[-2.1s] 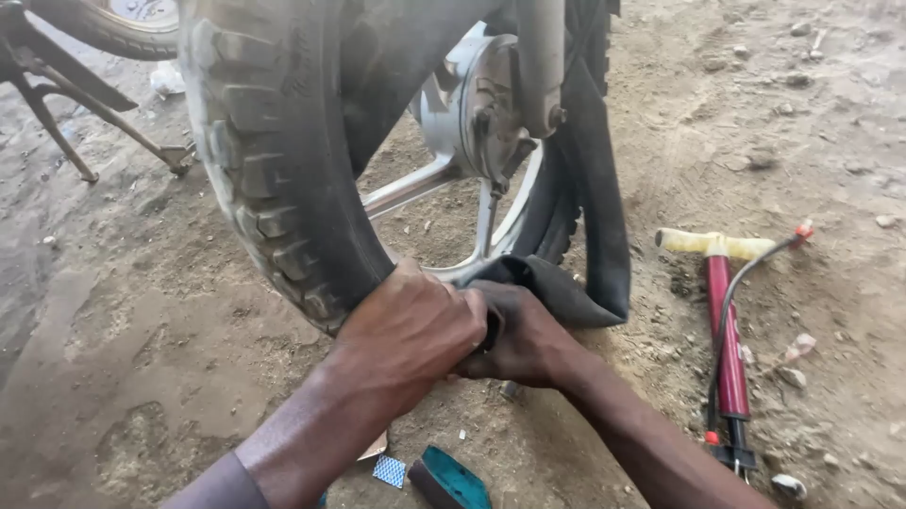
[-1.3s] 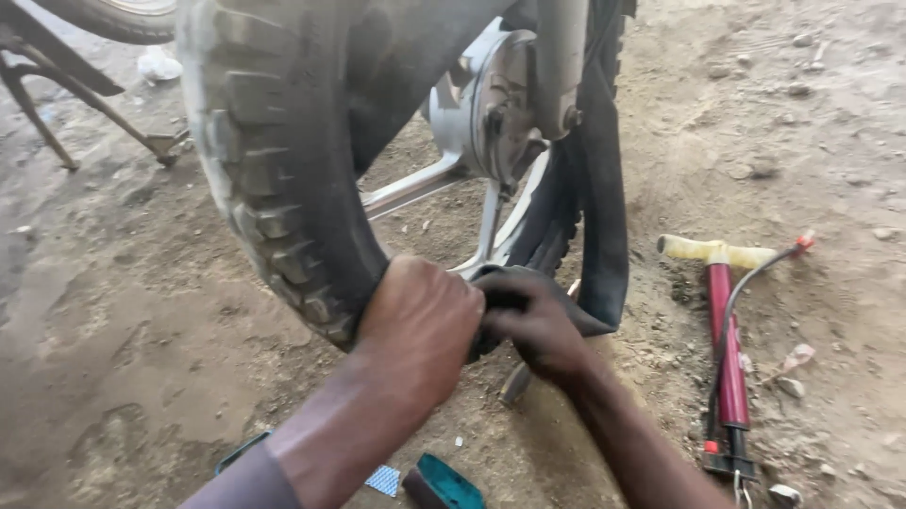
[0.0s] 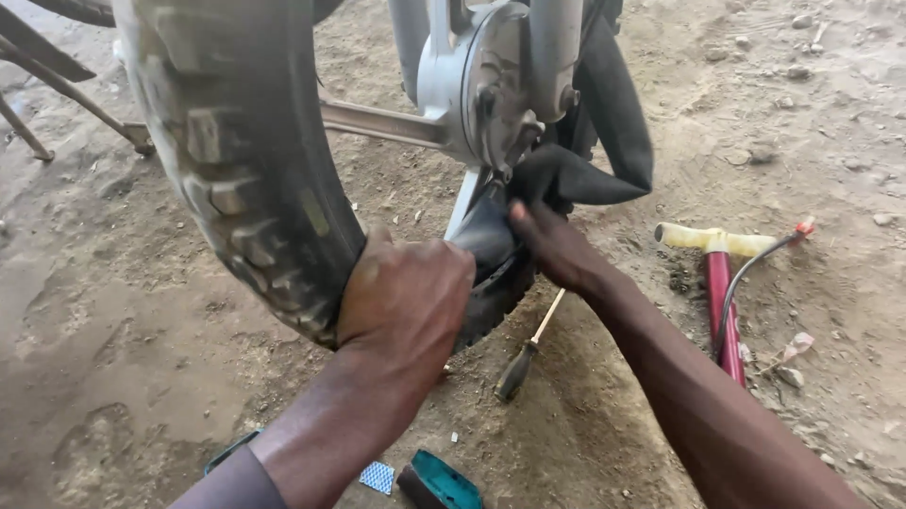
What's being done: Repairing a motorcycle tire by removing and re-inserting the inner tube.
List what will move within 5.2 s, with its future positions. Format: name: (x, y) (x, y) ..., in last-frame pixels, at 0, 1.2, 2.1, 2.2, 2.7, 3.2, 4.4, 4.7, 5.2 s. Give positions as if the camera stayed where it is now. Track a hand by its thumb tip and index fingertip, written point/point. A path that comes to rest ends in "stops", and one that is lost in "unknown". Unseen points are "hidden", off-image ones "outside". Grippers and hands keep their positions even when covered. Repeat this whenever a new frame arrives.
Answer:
black rubber inner tube: (587, 181) (567, 223) (582, 265) (584, 265) (589, 259) (580, 266) (562, 274) (555, 292) (554, 174)
motorcycle wheel with knobby black tire: (262, 163) (275, 186) (279, 183) (281, 185) (279, 179) (290, 181) (259, 175) (276, 134) (263, 164)
left hand: (425, 275)/(429, 296) (461, 280)/(445, 283) (439, 304)/(417, 354) (443, 298)/(416, 346) (453, 300)/(422, 350) (462, 304)/(427, 344) (430, 285)/(395, 345) (505, 256)/(457, 243) (454, 321)/(429, 308)
right hand: (498, 206)/(502, 198) (459, 271)/(465, 295) (497, 338)/(499, 238) (511, 326)/(506, 224) (492, 280)/(494, 267) (479, 291)/(500, 314) (572, 299)/(562, 293) (567, 286)/(566, 306) (514, 179)/(497, 192)

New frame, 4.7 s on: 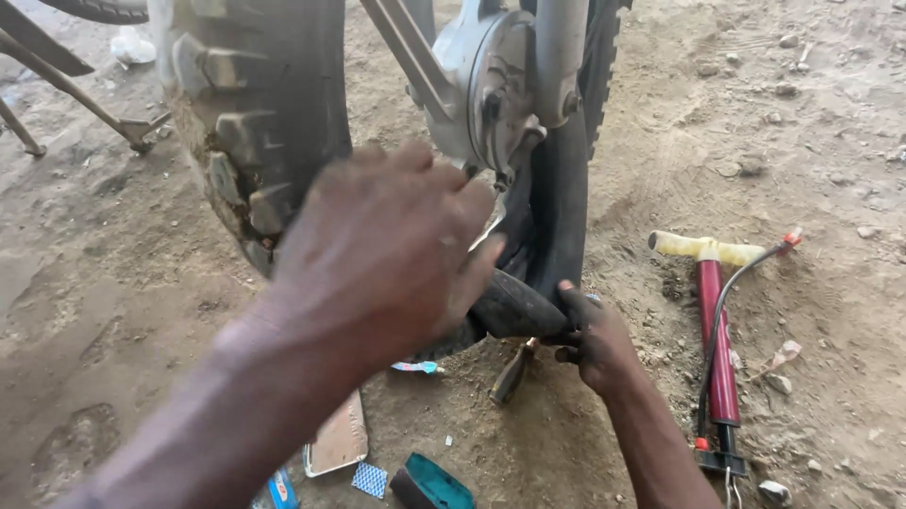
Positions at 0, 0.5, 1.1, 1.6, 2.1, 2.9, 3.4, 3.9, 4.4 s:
black rubber inner tube: (549, 290) (550, 173) (567, 180) (582, 186) (569, 201) (566, 211) (551, 221) (535, 167) (547, 190)
motorcycle wheel with knobby black tire: (276, 127) (264, 153) (269, 169) (284, 163) (283, 159) (278, 175) (254, 143) (274, 158) (277, 157)
left hand: (504, 245)/(457, 233) (451, 315)/(426, 301) (437, 293)/(414, 311) (434, 283)/(417, 320) (450, 293)/(423, 321) (463, 315)/(451, 296) (453, 289)/(406, 279) (444, 285)/(435, 269) (460, 268)/(457, 255)
right hand: (562, 284)/(560, 304) (512, 178)/(494, 190) (500, 218)/(517, 241) (505, 244)/(491, 175) (485, 316)/(482, 295) (464, 338)/(472, 313) (593, 266)/(562, 282) (523, 191)/(518, 171) (542, 271)/(541, 264)

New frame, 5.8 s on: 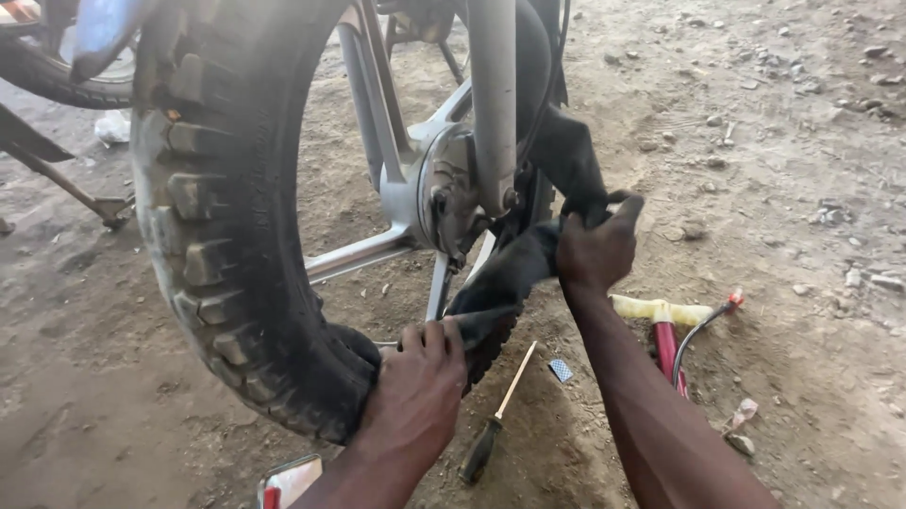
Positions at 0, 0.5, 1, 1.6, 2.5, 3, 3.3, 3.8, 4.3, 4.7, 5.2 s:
black rubber inner tube: (541, 243) (485, 274) (481, 283) (504, 261) (496, 274) (493, 268) (494, 273) (491, 286) (485, 278) (482, 279) (481, 285)
motorcycle wheel with knobby black tire: (234, 233) (228, 248) (220, 254) (217, 257) (214, 269) (214, 266) (218, 277) (212, 248) (227, 221) (238, 236) (200, 239)
left hand: (450, 385)/(446, 319) (442, 343)/(437, 333) (445, 345)/(430, 354) (438, 357)/(436, 367) (447, 392)/(441, 362) (452, 395)/(449, 377) (445, 382)/(446, 384) (449, 431)/(400, 388) (418, 384)/(400, 375) (417, 370)/(383, 402) (413, 402)/(374, 414)
right hand: (578, 215)/(608, 201) (488, 214)/(489, 205) (481, 253)/(490, 242) (468, 411)/(459, 326) (475, 392)/(475, 363) (465, 394)/(445, 343) (455, 382)/(459, 370) (470, 357)/(479, 326) (502, 381)/(466, 304) (479, 372)/(462, 323) (464, 386)/(467, 350)

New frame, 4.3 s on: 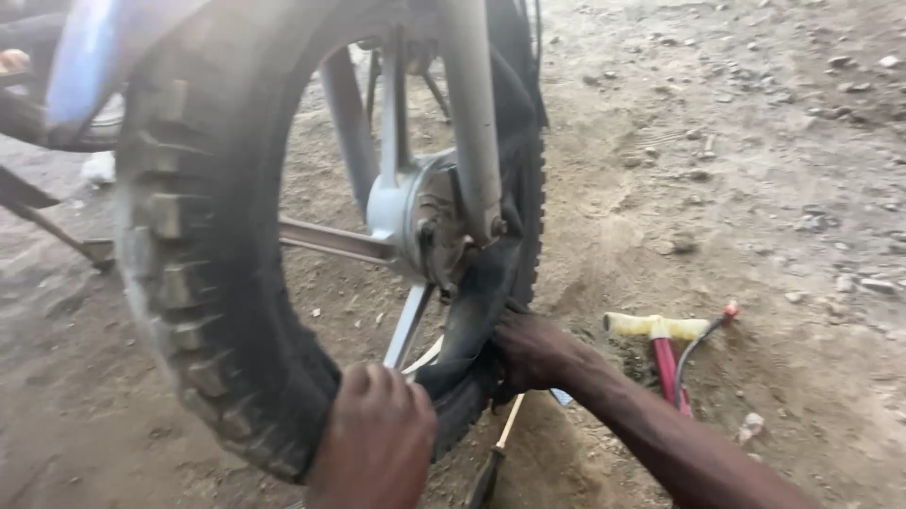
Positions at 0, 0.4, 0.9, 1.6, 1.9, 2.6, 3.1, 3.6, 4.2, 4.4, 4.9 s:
black rubber inner tube: (481, 304) (479, 305) (478, 310) (465, 310) (456, 333) (447, 327) (458, 310) (468, 302) (471, 321) (468, 317) (477, 319)
motorcycle wheel with knobby black tire: (219, 262) (231, 276) (191, 282) (204, 223) (191, 174) (220, 204) (233, 234) (218, 238) (210, 244) (213, 252) (206, 246)
left hand: (418, 418)/(399, 410) (415, 405)/(382, 440) (411, 442)/(371, 457) (381, 335)/(358, 283) (326, 280)/(366, 220) (359, 346)/(309, 352) (367, 387)/(389, 364) (374, 435)/(353, 451) (384, 442)/(365, 321) (338, 447)/(377, 347) (378, 408)/(372, 407)
right hand: (504, 409)/(463, 331) (480, 400)/(461, 350) (466, 416)/(467, 378) (253, 429)/(276, 363) (404, 409)/(381, 377) (425, 440)/(428, 451) (435, 416)/(414, 383) (383, 320)/(374, 289) (359, 490)/(347, 383) (327, 505)/(366, 379) (369, 480)/(388, 434)

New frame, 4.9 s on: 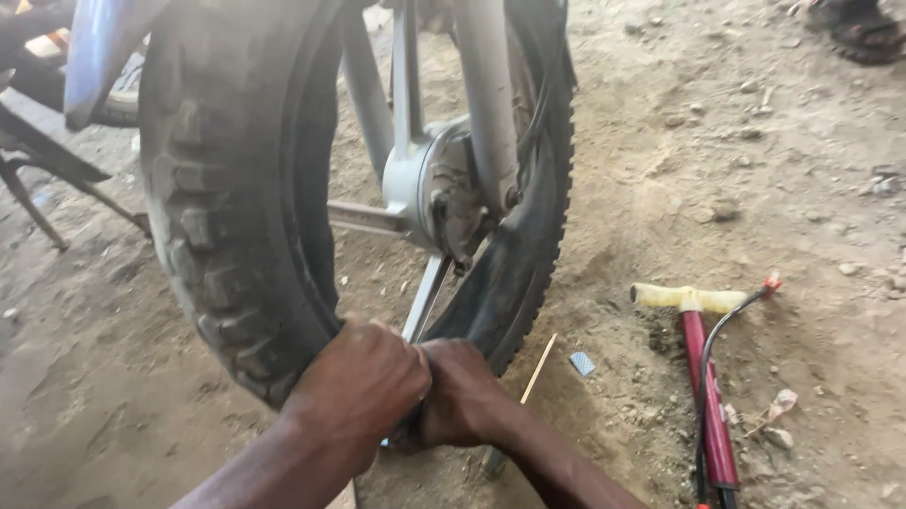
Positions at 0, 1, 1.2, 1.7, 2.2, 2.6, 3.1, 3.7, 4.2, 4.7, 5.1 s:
black rubber inner tube: (495, 290) (496, 284) (496, 287) (476, 302) (472, 316) (474, 308) (485, 311) (487, 308) (491, 313) (347, 270) (351, 260)
motorcycle wheel with knobby black tire: (234, 219) (227, 237) (240, 245) (218, 246) (244, 259) (252, 252) (243, 257) (236, 263) (246, 268) (235, 265) (247, 268)
left hand: (399, 373)/(394, 372) (461, 350)/(453, 331) (483, 346)/(439, 354) (456, 364)/(453, 374) (437, 392)/(441, 397) (434, 392)/(434, 381) (430, 376)/(420, 373) (453, 381)/(457, 388) (462, 400)/(471, 402) (458, 399)/(432, 381) (444, 377)/(451, 387)
right hand: (390, 437)/(409, 396) (420, 431)/(430, 406) (475, 373)/(490, 338) (488, 388)/(472, 329) (472, 410)/(483, 329) (475, 397)/(465, 336) (474, 422)/(474, 355) (476, 401)/(482, 328) (502, 381)/(487, 314) (477, 406)/(477, 364) (449, 426)/(448, 390)

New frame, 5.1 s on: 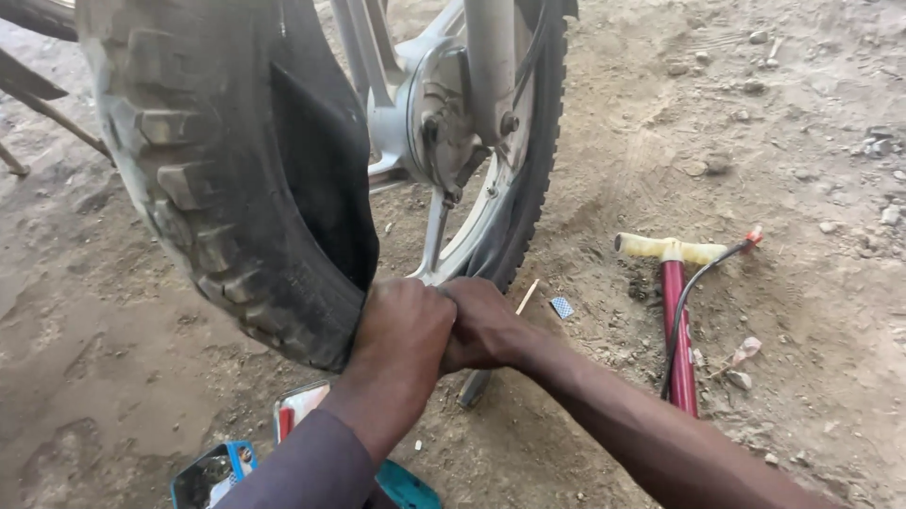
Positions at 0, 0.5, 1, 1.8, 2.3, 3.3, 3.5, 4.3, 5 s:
black rubber inner tube: (326, 191) (332, 195) (310, 203) (328, 224) (319, 216) (323, 229) (323, 225) (489, 249) (505, 237)
motorcycle wheel with knobby black tire: (212, 191) (208, 203) (176, 177) (201, 211) (197, 222) (193, 231) (192, 233) (198, 246) (193, 242)
left hand: (421, 315)/(428, 326) (432, 323)/(417, 318) (424, 332)/(430, 292) (441, 323)/(453, 287) (426, 329)/(449, 297) (447, 318)/(455, 293) (442, 322)/(461, 292) (428, 328)/(485, 288) (456, 310)/(468, 257)
right hand: (423, 361)/(423, 328) (436, 363)/(425, 324) (450, 283)/(452, 300) (464, 290)/(451, 299) (469, 293)/(468, 307) (458, 280)/(463, 283) (469, 284)/(460, 286) (524, 277)/(505, 259) (553, 221)/(552, 209)

